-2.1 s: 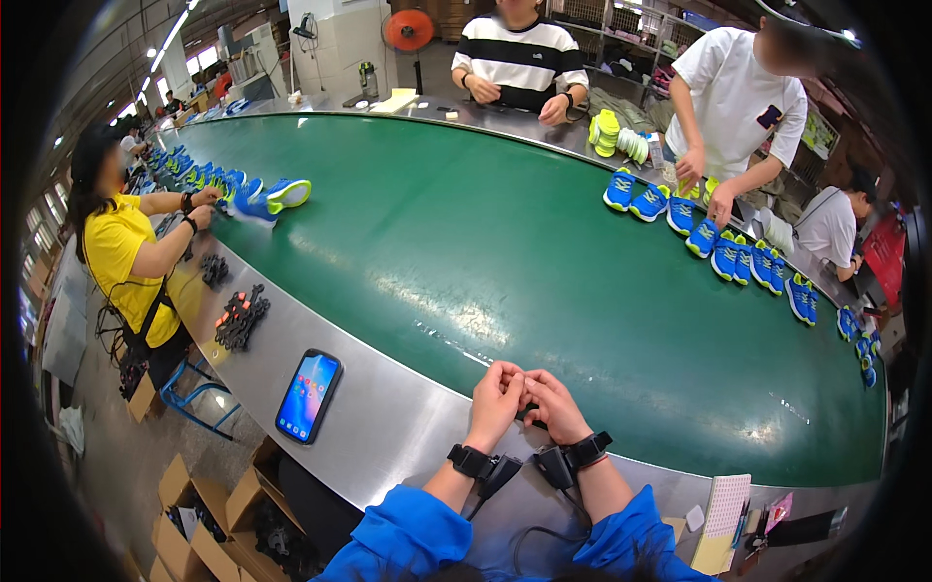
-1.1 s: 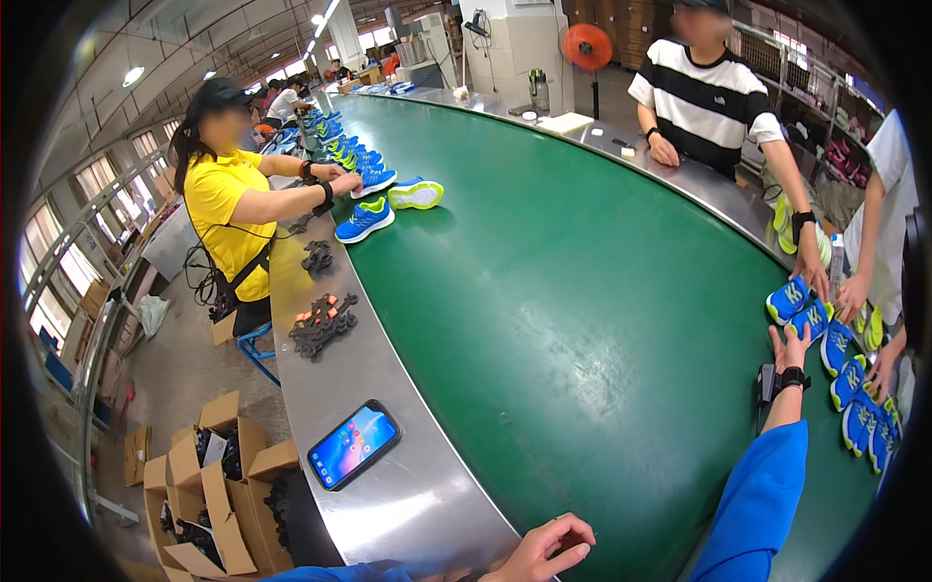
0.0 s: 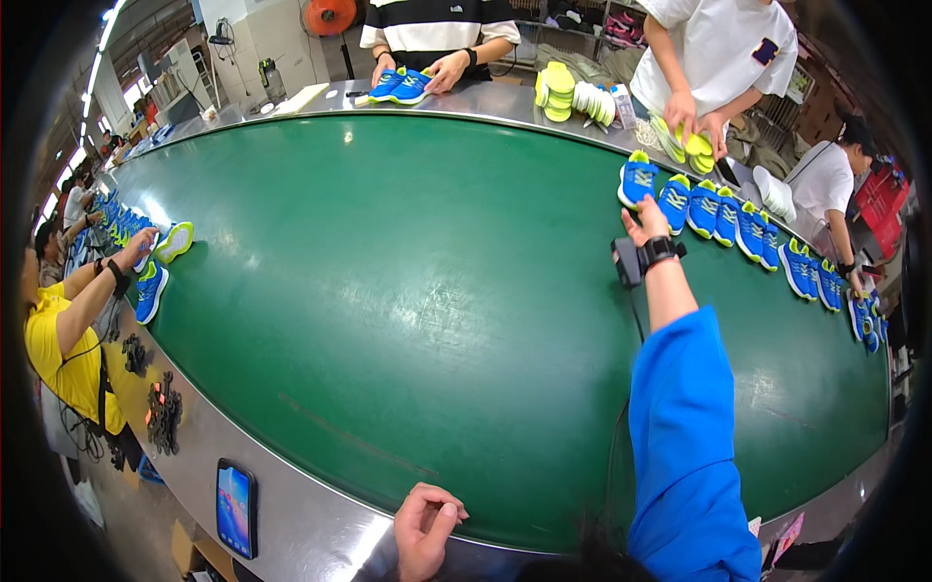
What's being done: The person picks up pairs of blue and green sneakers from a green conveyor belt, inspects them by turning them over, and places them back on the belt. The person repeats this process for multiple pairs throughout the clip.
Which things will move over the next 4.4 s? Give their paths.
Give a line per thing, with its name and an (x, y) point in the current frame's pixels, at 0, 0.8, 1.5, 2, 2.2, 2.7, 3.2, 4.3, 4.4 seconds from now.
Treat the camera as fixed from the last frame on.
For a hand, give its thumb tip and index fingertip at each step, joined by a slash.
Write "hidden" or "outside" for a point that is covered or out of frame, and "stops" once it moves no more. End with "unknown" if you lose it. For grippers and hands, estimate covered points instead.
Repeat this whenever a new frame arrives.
pair of blue and green sneakers: (650, 189) (568, 266) (494, 551) (481, 545) (493, 556) (460, 571) (450, 578) (442, 556) (441, 556)
left hand: (453, 504)/(455, 504) (472, 484)/(463, 469) outside/(421, 572) outside/(430, 573) outside outside outside (329, 561)/(335, 561) (330, 561)/(336, 562)
right hand: (635, 204)/(647, 195) (608, 302)/(607, 269) (542, 579)/(559, 527) outside/(519, 558) outside/(503, 570) outside/(541, 580) outside outside outside

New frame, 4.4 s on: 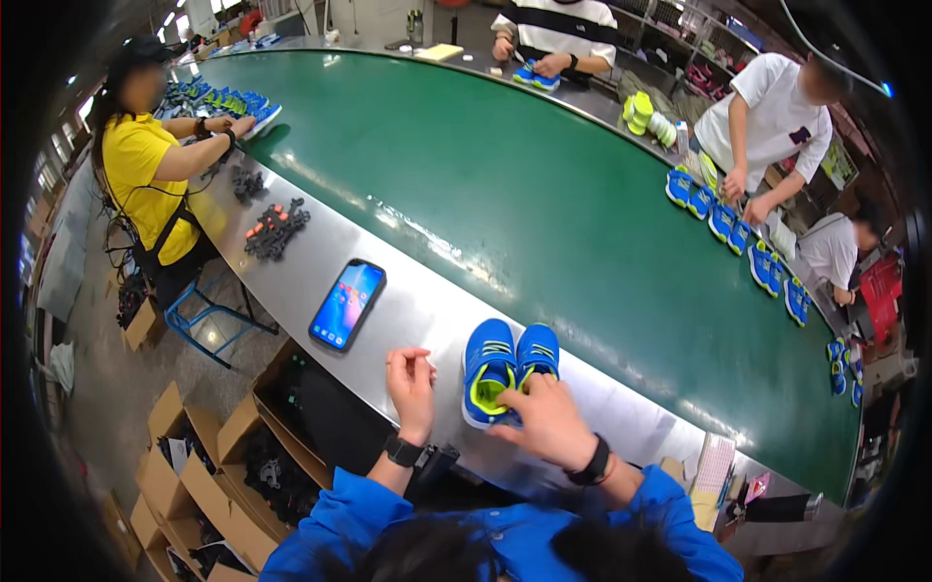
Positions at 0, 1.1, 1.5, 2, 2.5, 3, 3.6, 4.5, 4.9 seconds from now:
pair of blue and green sneakers: (510, 370) (463, 200) stops
pair of blue and green sneakers: (690, 192) (690, 192) (677, 184) (645, 199) (555, 402) (550, 397) (544, 388) (542, 395) (558, 383)
left hand: (423, 354)/(428, 355) (423, 330)/(427, 330) (447, 323)/(449, 325) (463, 316)/(463, 322) (511, 380)/(507, 355) (522, 423)/(507, 381) (499, 425)/(497, 377) (519, 437)/(492, 390) (535, 435)/(533, 397)
right hand: (497, 431)/(503, 403) (750, 75)/(747, 79) (675, 195)/(687, 197) (652, 212)/(660, 202) (596, 362)/(578, 337) (592, 430)/(606, 390) (612, 420)/(617, 372) (601, 437)/(627, 395) (613, 437)/(608, 401)

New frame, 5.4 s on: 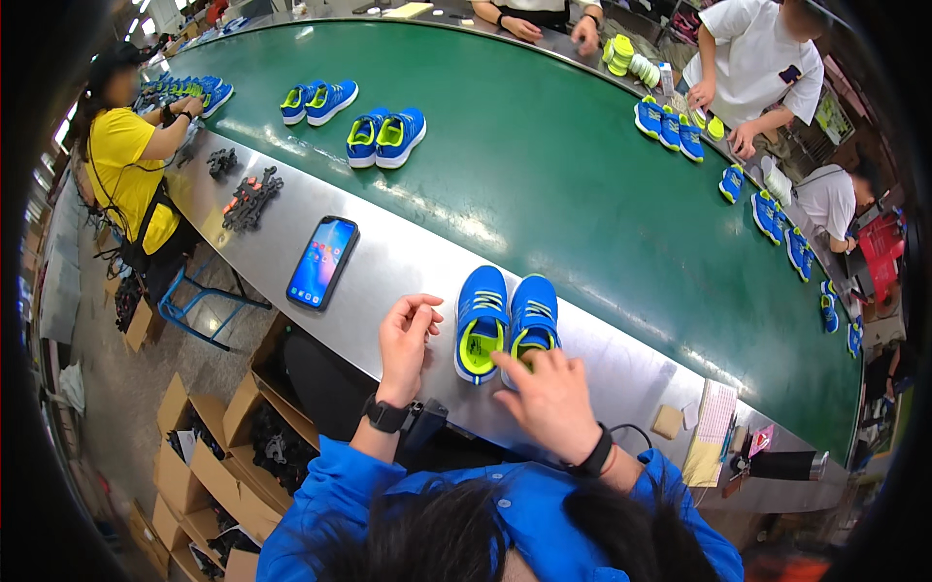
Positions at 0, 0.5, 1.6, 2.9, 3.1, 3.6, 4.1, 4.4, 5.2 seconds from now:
pair of blue and green sneakers: (507, 323) (492, 222) (401, 150) stops
pair of blue and green sneakers: (711, 160) (711, 160) (711, 160) (716, 167) (706, 155) (696, 180) (537, 347) (518, 345) (522, 340)
left hand: (428, 304)/(438, 299) (432, 296)/(441, 295) (426, 309)/(432, 313) (471, 264)/(472, 272) (457, 273)/(459, 281) (442, 311)/(447, 318) (483, 323)/(485, 305) (482, 356)/(466, 320) (486, 370)/(502, 352)
right hand: (505, 394)/(506, 360) (457, 252)/(479, 220) (769, 60)/(774, 72) (694, 163)/(700, 167) (673, 159)/(691, 158) (687, 207)/(683, 191) (580, 323)/(549, 315) (562, 375)/(580, 341) (558, 364)/(536, 353)

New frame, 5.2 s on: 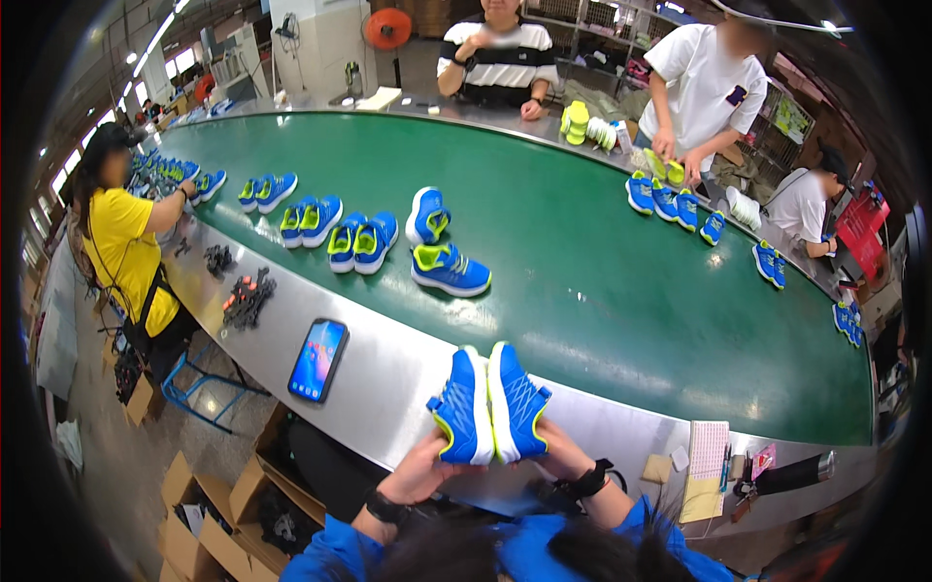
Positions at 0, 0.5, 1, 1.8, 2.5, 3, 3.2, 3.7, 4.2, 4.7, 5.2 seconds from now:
pair of blue and green sneakers: (488, 404) (484, 395) (481, 408) (481, 405) (478, 402) (478, 396) (479, 401) (480, 403) (474, 377) (449, 253) (449, 253)
left hand: (455, 434)/(471, 417) (425, 442)/(412, 390) (455, 456)/(434, 409) (457, 451)/(421, 410) (437, 427)/(433, 409) (440, 430)/(442, 413) (441, 446)/(435, 419) (410, 409)/(416, 394) (412, 408)/(417, 407) (411, 405)/(416, 403) (376, 301)/(372, 284)
right hand: (524, 423)/(504, 416) (547, 425)/(556, 374) (514, 447)/(537, 399) (517, 441)/(540, 395) (539, 421)/(534, 400) (526, 436)/(524, 404) (517, 447)/(521, 416) (485, 466)/(475, 434) (479, 411)/(490, 381) (467, 332)/(477, 305) (415, 365)/(415, 369)

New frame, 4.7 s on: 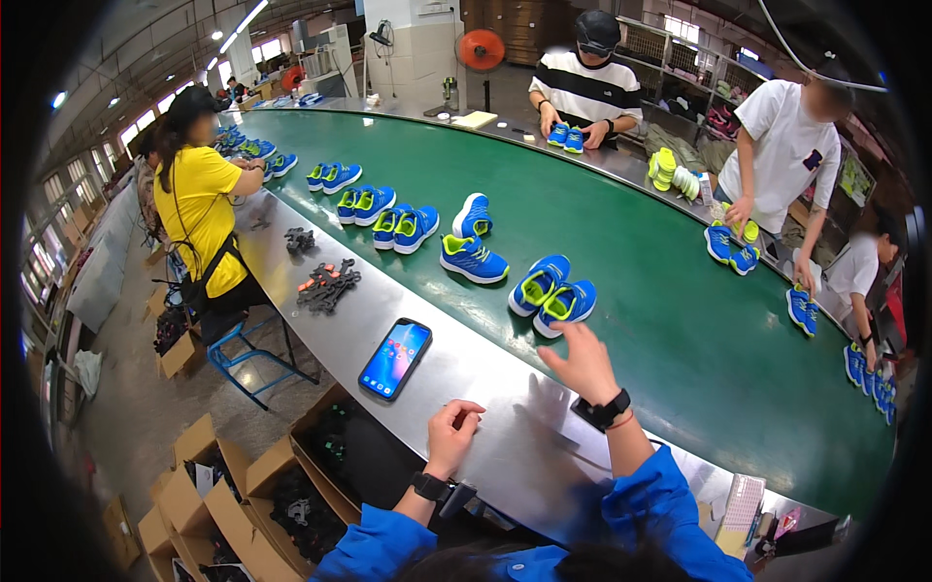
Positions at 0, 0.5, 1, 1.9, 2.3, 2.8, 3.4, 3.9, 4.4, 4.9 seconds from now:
pair of blue and green sneakers: (473, 243) (473, 243) (472, 232) (472, 237) (454, 231) (435, 230) (437, 231) (425, 242) (422, 231) (422, 231)
left hand: (474, 413)/(480, 412) (457, 309)/(456, 292) (468, 256)/(454, 234) (457, 233)/(445, 228) (450, 261)/(432, 246) (422, 266)/(418, 246) (428, 250)/(422, 234) (429, 229)/(411, 229) (527, 305)/(523, 282) (556, 358)/(560, 360)
right hand: (544, 351)/(557, 327) (485, 375)/(484, 380) (490, 390)/(489, 390) (502, 389)/(499, 389) (502, 384)/(499, 385) (510, 382)/(507, 382) (521, 390)/(516, 390) (531, 399)/(527, 398) (544, 385)/(540, 387) (615, 364)/(609, 364)

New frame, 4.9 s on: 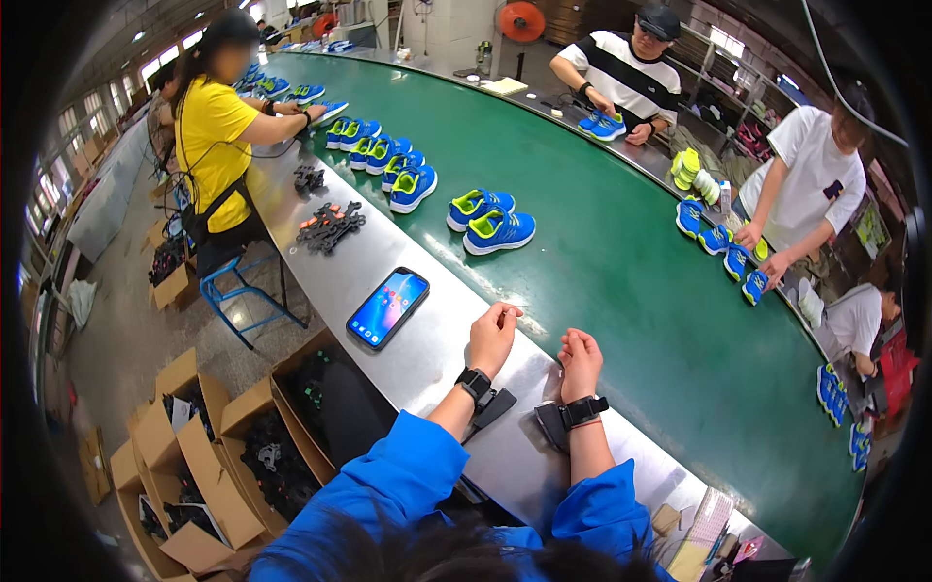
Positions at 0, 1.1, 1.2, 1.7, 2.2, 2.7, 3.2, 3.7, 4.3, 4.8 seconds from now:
pair of blue and green sneakers: (746, 274) (746, 274) (746, 274) (746, 274) (746, 274) (733, 252) (726, 292) (604, 433) (612, 438) (634, 432)
left hand: (510, 309)/(515, 313) (529, 339)/(530, 343) (527, 339)/(529, 343) (530, 345)/(531, 350) (520, 356)/(522, 359) (533, 357)/(537, 361) (540, 342)/(548, 345) (539, 437)/(532, 407) (542, 463)/(551, 440) (527, 452)/(531, 405)
right hand: (572, 329)/(567, 328) (552, 339)/(545, 335) (551, 339)/(544, 335) (724, 245)/(719, 242) (716, 283)/(727, 280) (714, 269)/(725, 268) (686, 326)/(665, 313) (631, 436)/(634, 408) (608, 465)/(605, 436) (625, 468)/(648, 427)

